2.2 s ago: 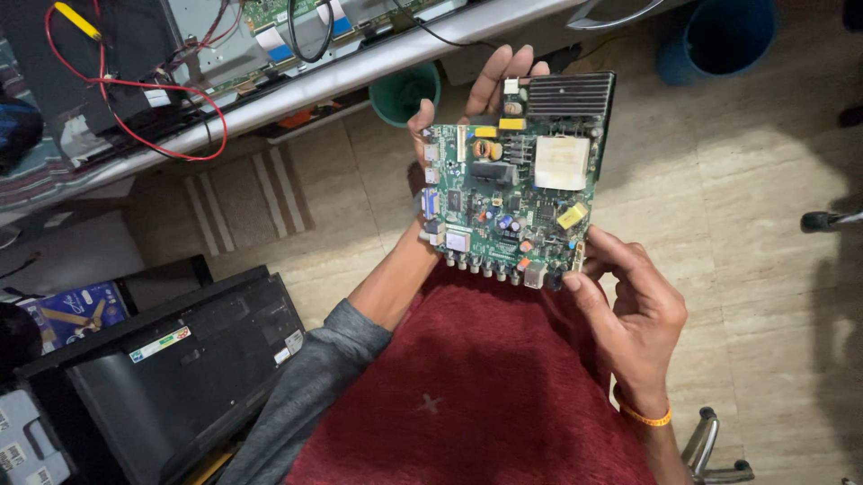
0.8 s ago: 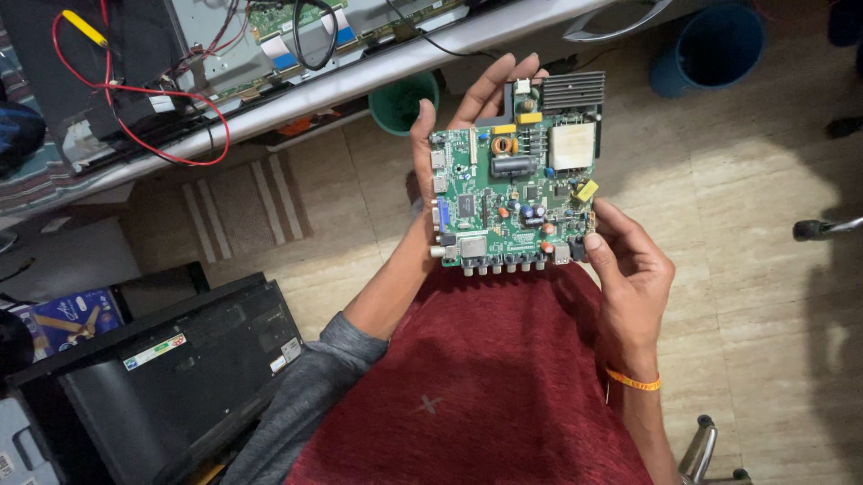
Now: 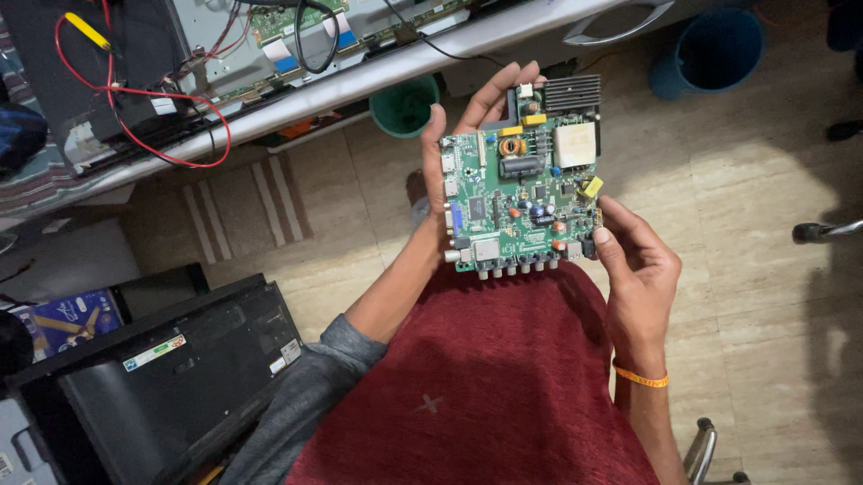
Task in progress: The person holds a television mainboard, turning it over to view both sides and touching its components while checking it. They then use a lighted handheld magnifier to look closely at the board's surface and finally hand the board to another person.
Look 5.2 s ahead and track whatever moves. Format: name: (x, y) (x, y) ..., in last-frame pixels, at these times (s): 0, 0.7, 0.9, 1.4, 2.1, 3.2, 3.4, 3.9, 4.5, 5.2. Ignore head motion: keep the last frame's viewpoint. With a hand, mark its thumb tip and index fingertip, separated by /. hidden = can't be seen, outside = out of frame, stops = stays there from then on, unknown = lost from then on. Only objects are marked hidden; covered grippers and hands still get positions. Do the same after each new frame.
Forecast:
green television mainboard: (522, 185) (528, 185) (537, 188) (618, 175) (617, 179) (634, 257) (635, 254) (615, 180) (607, 186) (618, 183)
left hand: (433, 103)/(518, 68) (442, 107)/(508, 95) (449, 107)/(518, 109) (495, 136)/(542, 180) (515, 145)/(520, 189) (590, 248)/(638, 246) (589, 263)/(637, 240) (575, 202)/(579, 182) (568, 203)/(566, 185) (587, 225)/(590, 193)
right hand: (596, 231)/(603, 200) (568, 257)/(610, 191) (590, 242)/(613, 197) (737, 223)/(690, 251) (741, 203)/(687, 227) (764, 210)/(707, 205) (725, 191)/(678, 194) (752, 194)/(692, 218) (746, 193)/(688, 223) (745, 194)/(686, 206)

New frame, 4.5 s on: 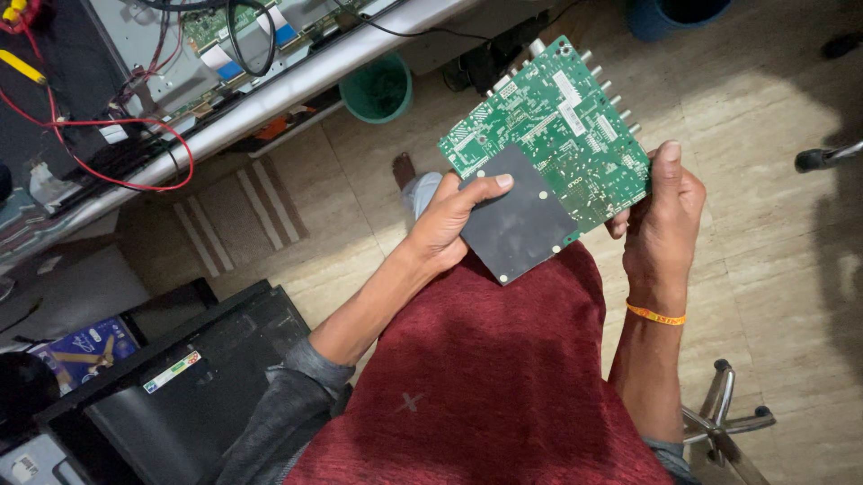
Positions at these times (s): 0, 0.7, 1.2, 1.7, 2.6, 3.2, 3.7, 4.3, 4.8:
green television mainboard: (542, 159) (550, 155) (601, 255) (618, 245) (623, 242) (602, 252) (568, 233) (543, 228) (532, 227)
left hand: (503, 183)/(506, 162) (521, 204)/(523, 170) (559, 283)/(602, 256) (569, 277)/(612, 216) (579, 275)/(625, 212) (558, 255)/(572, 250) (525, 223)/(530, 234) (505, 261)/(529, 249) (497, 264)/(522, 245)
right hand: (677, 147)/(628, 185) (679, 147)/(625, 167) (696, 151)/(633, 149) (701, 143)/(636, 142) (700, 149)/(638, 148) (746, 157)/(669, 150) (696, 146)/(628, 139) (673, 160)/(640, 140) (657, 170)/(620, 172)

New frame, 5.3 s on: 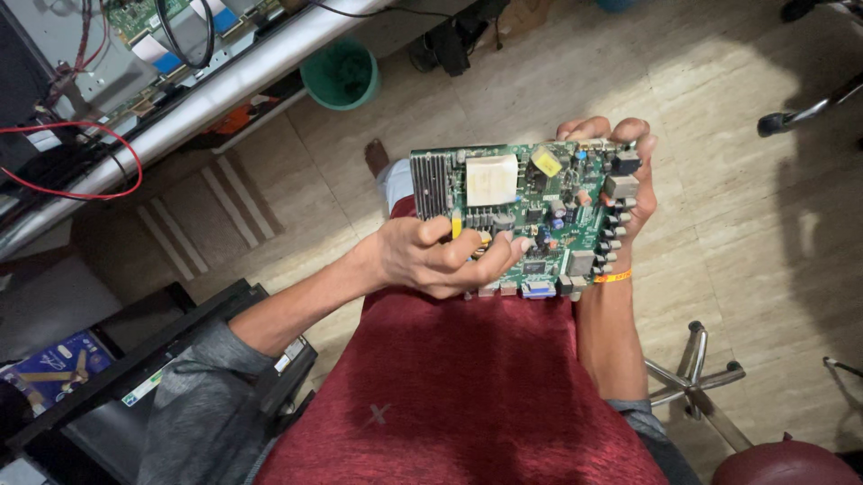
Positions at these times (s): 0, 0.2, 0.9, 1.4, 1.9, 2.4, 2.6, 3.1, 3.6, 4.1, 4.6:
green television mainboard: (526, 218) (521, 213) (497, 194) (481, 180) (459, 167) (418, 122) (445, 127) (453, 128) (449, 128) (446, 128) (481, 179)
left hand: (503, 273)/(524, 237) (498, 246)/(522, 236) (476, 216)/(497, 209) (454, 198)/(471, 188) (438, 184)/(455, 171) (418, 153)/(414, 132) (425, 153)/(429, 128) (430, 147)/(435, 126) (429, 144)/(434, 127) (429, 145)/(432, 127) (456, 195)/(475, 183)
right hand: (655, 140)/(617, 145) (638, 137)/(604, 139) (591, 124)/(566, 119) (558, 110)/(534, 101) (511, 100)/(490, 96) (483, 109)/(468, 118) (515, 125)/(506, 139) (533, 129)/(524, 146) (526, 124)/(517, 144) (521, 119)/(510, 138) (566, 121)/(506, 103)

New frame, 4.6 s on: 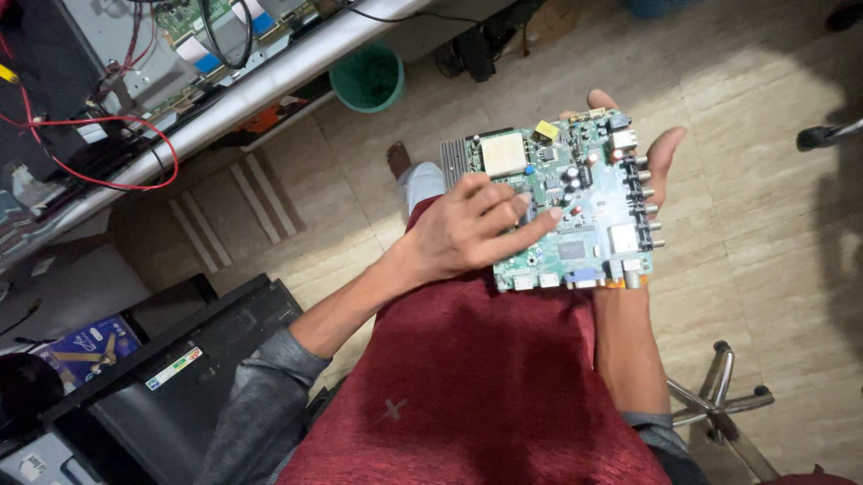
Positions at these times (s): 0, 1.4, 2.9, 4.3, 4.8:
left hand: (521, 224)/(554, 210) (525, 229)/(548, 218) (525, 225)/(535, 226) (527, 228)/(537, 231) (527, 223)/(534, 234)
right hand: (684, 127)/(594, 101) (652, 134)/(594, 105) (666, 128)/(610, 93) (686, 136)/(630, 89) (684, 133)/(627, 85)

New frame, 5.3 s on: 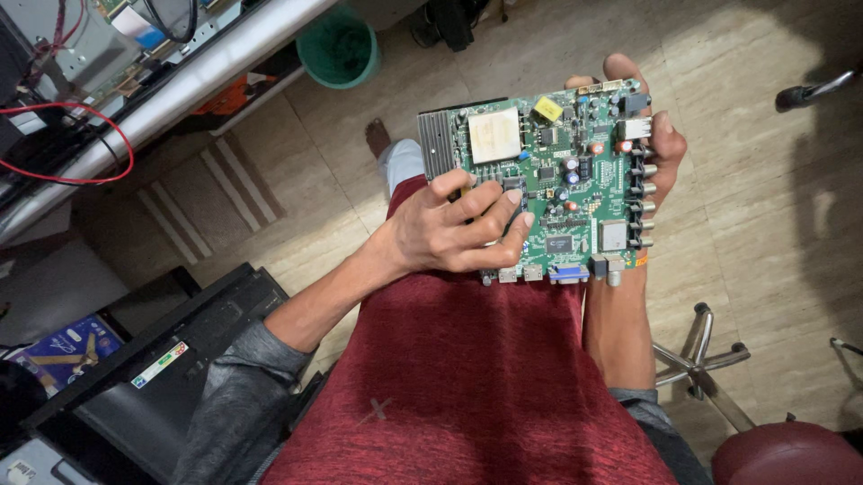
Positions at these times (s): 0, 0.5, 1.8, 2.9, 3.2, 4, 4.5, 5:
green television mainboard: (542, 183) (540, 184) (540, 183) (546, 193) (561, 192) (395, 190) (478, 196) (540, 194)
left hand: (515, 218)/(523, 227) (513, 215)/(522, 227) (519, 214)/(522, 223) (510, 215)/(527, 203) (527, 209)/(544, 199) (392, 227)/(365, 207) (437, 228)/(438, 200) (475, 207)/(505, 187)
right hand: (668, 119)/(613, 72) (669, 113)/(611, 69) (664, 111)/(608, 70) (636, 128)/(582, 104) (655, 132)/(602, 106) (443, 9)/outside (493, 41)/(509, 18) (541, 85)/(552, 74)

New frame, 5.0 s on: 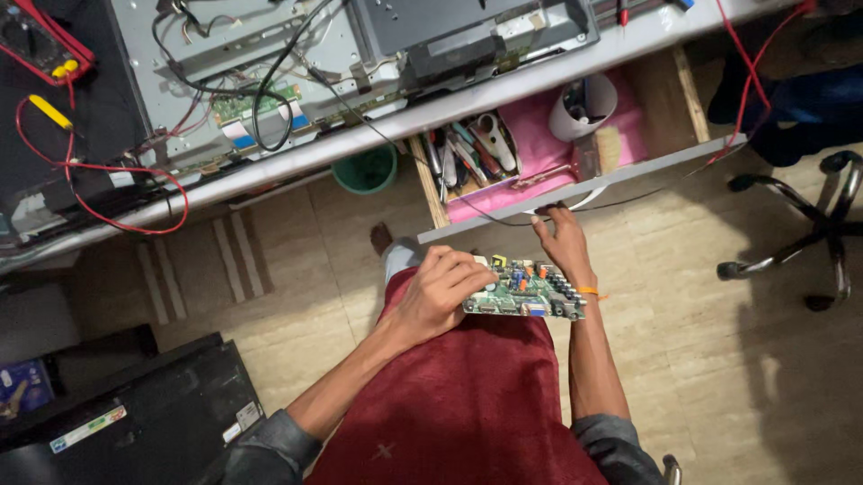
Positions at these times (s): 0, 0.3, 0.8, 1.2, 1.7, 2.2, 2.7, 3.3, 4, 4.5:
green television mainboard: (519, 287) (502, 279) (469, 287) (462, 287) (470, 295) (462, 277) (472, 288) (485, 272) (484, 203) (484, 199)
wooden drawer with grey front and metal handle: (560, 155) (564, 156) (547, 168) (547, 168) (547, 168) (554, 170) (542, 153) (519, 150) stops
white handheld magnifier: (494, 139) (494, 139) (482, 154) (479, 166) (534, 164) (545, 236) (543, 215) (582, 259) (550, 281) (477, 285)
left hand: (465, 291)/(492, 276) (449, 291)/(476, 270) (428, 307)/(441, 278) (422, 304)/(436, 277) (418, 308)/(440, 282) (423, 286)/(435, 264) (431, 291)/(447, 274) (458, 276)/(455, 268) (447, 255)/(459, 240) (439, 247)/(450, 239)
right hand: (526, 208)/(535, 201) (548, 211)/(556, 215) (463, 160)/(496, 144) (466, 185)/(497, 154) (534, 170)/(539, 156) (551, 235)/(540, 225) (539, 205)/(537, 200) (549, 269)/(564, 254) (531, 262)/(557, 253) (497, 283)/(504, 281)

